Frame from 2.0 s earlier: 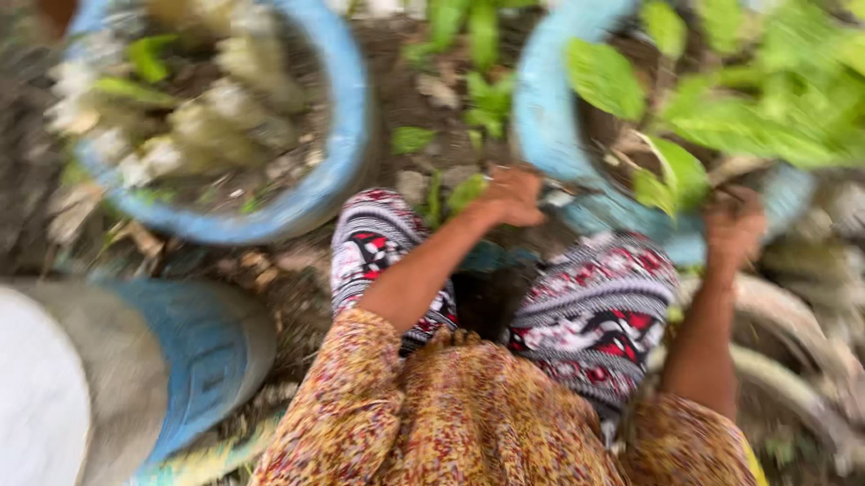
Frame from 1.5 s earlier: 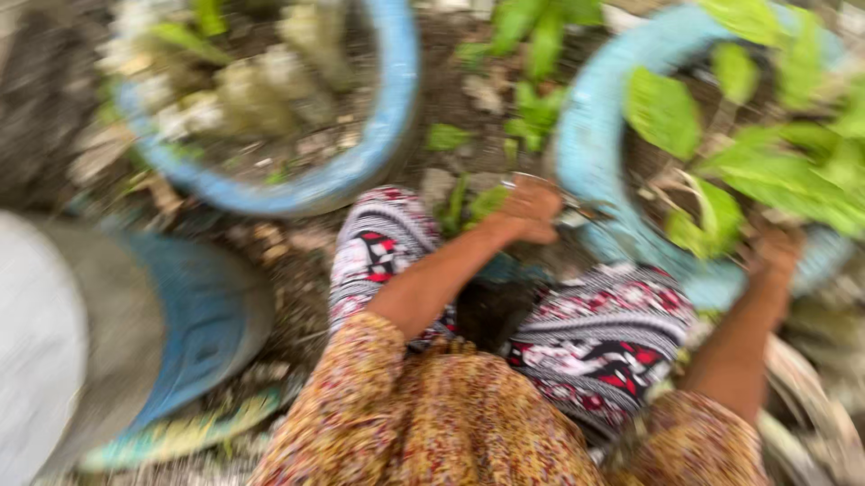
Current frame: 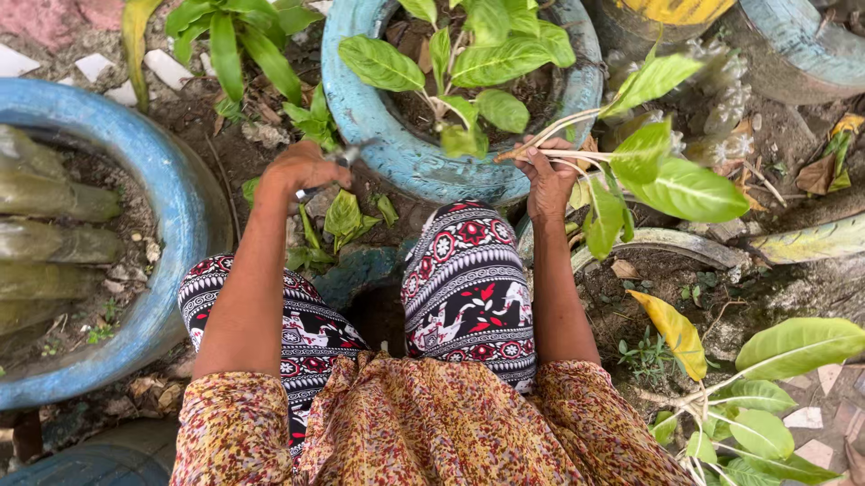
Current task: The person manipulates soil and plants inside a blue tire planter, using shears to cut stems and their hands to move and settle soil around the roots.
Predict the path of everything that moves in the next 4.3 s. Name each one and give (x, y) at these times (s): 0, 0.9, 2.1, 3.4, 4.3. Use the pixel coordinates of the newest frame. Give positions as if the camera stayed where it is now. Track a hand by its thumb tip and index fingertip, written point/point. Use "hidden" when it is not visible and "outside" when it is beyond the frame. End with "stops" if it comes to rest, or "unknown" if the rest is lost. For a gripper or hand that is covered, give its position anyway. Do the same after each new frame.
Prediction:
silver pruning shears: (333, 165) (291, 211) (344, 216) stops
leafy plant cutting with pale stems: (615, 155) (558, 59) (291, 55) (708, 104) (667, 97)
left hand: (345, 182)/(323, 180) (333, 183)/(308, 163) outside (523, 64)/(512, 69) (546, 55)/(544, 44)
right hand: (530, 149)/(544, 143) (459, 96)/(465, 63) (253, 157)/(238, 131) (628, 126)/(630, 112) (593, 109)/(596, 97)

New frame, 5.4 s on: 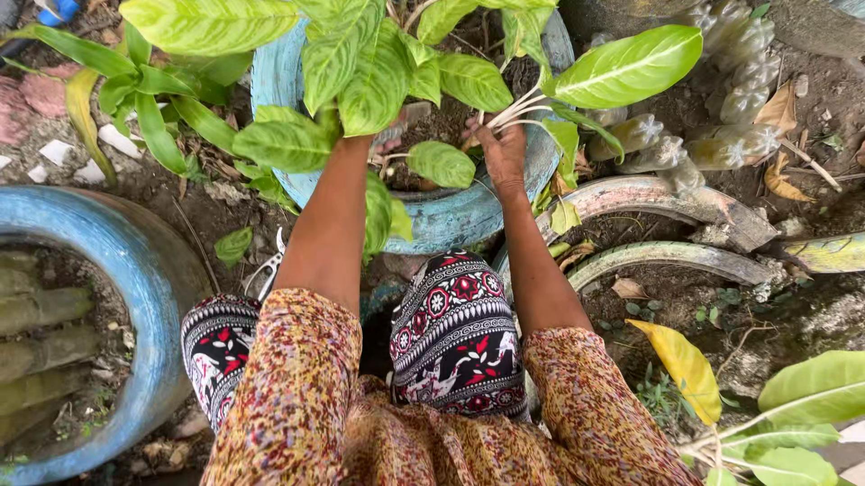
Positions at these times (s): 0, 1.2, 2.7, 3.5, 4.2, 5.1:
knife with gray wrapped handle: (383, 140) hidden (393, 118) (420, 96) (390, 126) (374, 146)
left hand: (399, 99)/(392, 88) (384, 65)/(373, 69) (377, 99)/(377, 99) (434, 68)/(429, 77) (363, 124)/(366, 118) (360, 120)/(376, 125)
right hand: (476, 128)/(478, 115) (474, 126)/(476, 113) (476, 127)/(481, 110) (477, 124)/(483, 104) (491, 143)/(502, 128) (438, 111)/(440, 89)

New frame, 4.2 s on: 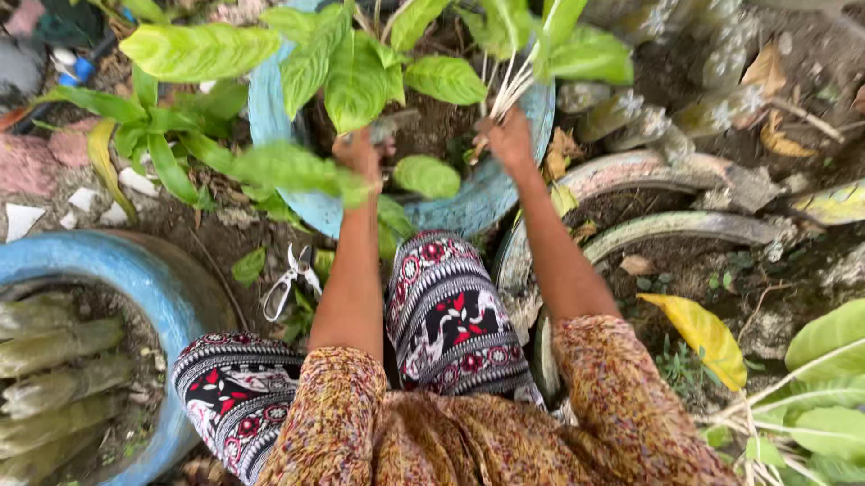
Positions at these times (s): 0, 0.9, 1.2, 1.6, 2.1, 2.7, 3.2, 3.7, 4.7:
knife with gray wrapped handle: (381, 130) (369, 150) (361, 145) (356, 144) (350, 143) (420, 179) (408, 149) (408, 162) (419, 179)
left hand: (356, 131)/(359, 127) (352, 128)/(367, 130) (364, 118)/(372, 124) (375, 120)/(371, 114) (313, 116)/(331, 129) (420, 167)/(405, 163) (421, 177)/(416, 176) (415, 187)/(416, 189) (412, 164)/(421, 169)
right hand: (481, 130)/(490, 114) (426, 110)/(425, 89) (427, 103)/(428, 91) (423, 125)/(421, 102) (431, 130)/(431, 112) (432, 129)/(429, 113) (425, 130)/(433, 119) (425, 131)/(434, 123) (439, 122)/(440, 113)

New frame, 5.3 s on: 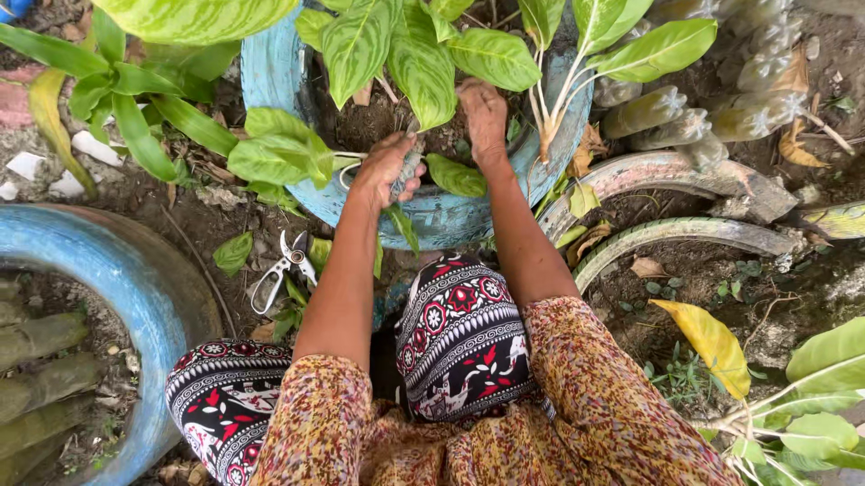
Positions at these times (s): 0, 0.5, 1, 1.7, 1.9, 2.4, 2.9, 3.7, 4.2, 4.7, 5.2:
knife with gray wrapped handle: (412, 151) (421, 157) (420, 148) (428, 166) (434, 186) (421, 153) (425, 133) (411, 162) (400, 174) (408, 170) (411, 163)
left hand: (413, 136)/(418, 139) (412, 140)/(419, 150) (416, 167)/(419, 171) (437, 160)/(437, 160) (433, 156)/(435, 159) (417, 139)/(426, 143) (432, 113)/(431, 119) (410, 154)/(415, 155) (407, 154)/(408, 159) (409, 145)/(408, 151) (417, 154)/(421, 155)
right hand: (466, 89)/(461, 94) (463, 91)/(460, 106) (464, 110)/(463, 103) (421, 157)/(429, 160) (416, 147)/(423, 158) (421, 133)/(416, 148) (435, 126)/(423, 122) (411, 141)/(411, 159) (412, 142)/(415, 161) (418, 140)/(420, 148) (432, 140)/(430, 136)

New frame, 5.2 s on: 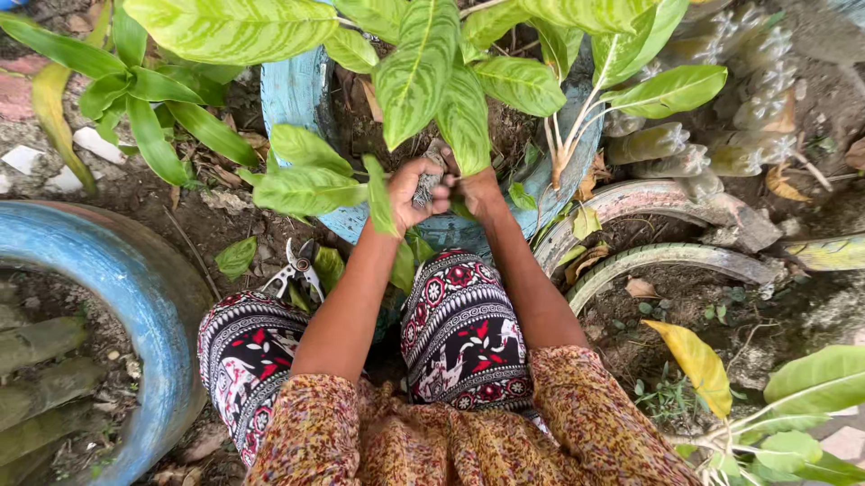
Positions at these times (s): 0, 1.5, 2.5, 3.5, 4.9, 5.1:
left hand: (436, 167)/(440, 167) (401, 117)/(418, 96) (432, 149)/(435, 131) (406, 157)/(424, 133) (455, 140)/(456, 127) (426, 133)/(425, 119)
right hand: (448, 153)/(446, 149) (467, 148)/(472, 119) (439, 157)/(458, 133) (444, 156)/(457, 134) (445, 150)/(466, 117) (439, 155)/(461, 118)

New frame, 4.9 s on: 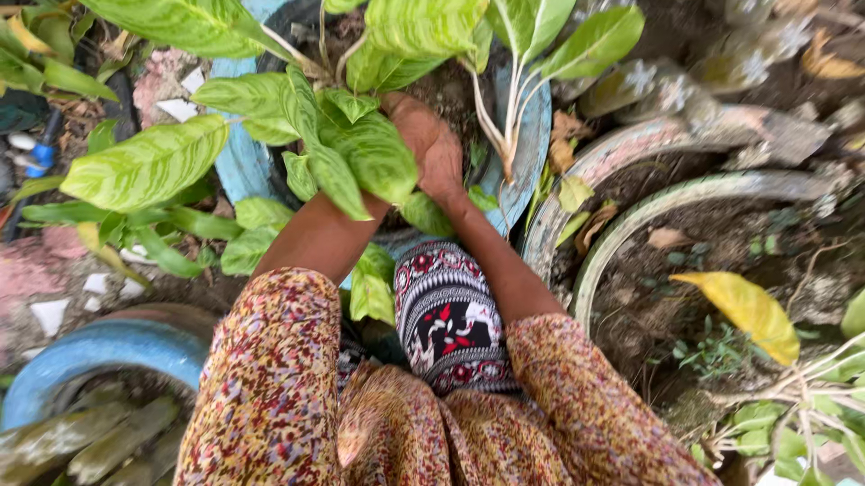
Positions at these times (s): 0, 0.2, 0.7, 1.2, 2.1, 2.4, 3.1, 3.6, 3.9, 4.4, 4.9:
knife with gray wrapped handle: hidden hidden hidden (393, 204) (436, 214) (427, 203) (419, 224) (435, 192) (445, 173) (455, 165) (431, 183)
left hand: (418, 132)/(417, 118) (390, 135)/(386, 120) (416, 153)/(403, 131) (388, 201)/(396, 211) (432, 182)/(440, 187) (427, 191)/(432, 199) (420, 186)/(427, 187) (411, 153)/(433, 156) (415, 142)/(438, 149) (434, 126)/(451, 121) (422, 162)/(432, 173)
right hand: (398, 150)/(409, 111) (399, 155)/(409, 112) (411, 151)/(408, 124) (412, 151)/(406, 116) (425, 157)/(414, 140) (422, 146)/(413, 131) (416, 150)/(412, 116) (425, 139)/(416, 112) (409, 136)/(403, 114) (402, 124)/(402, 107) (405, 125)/(408, 115)

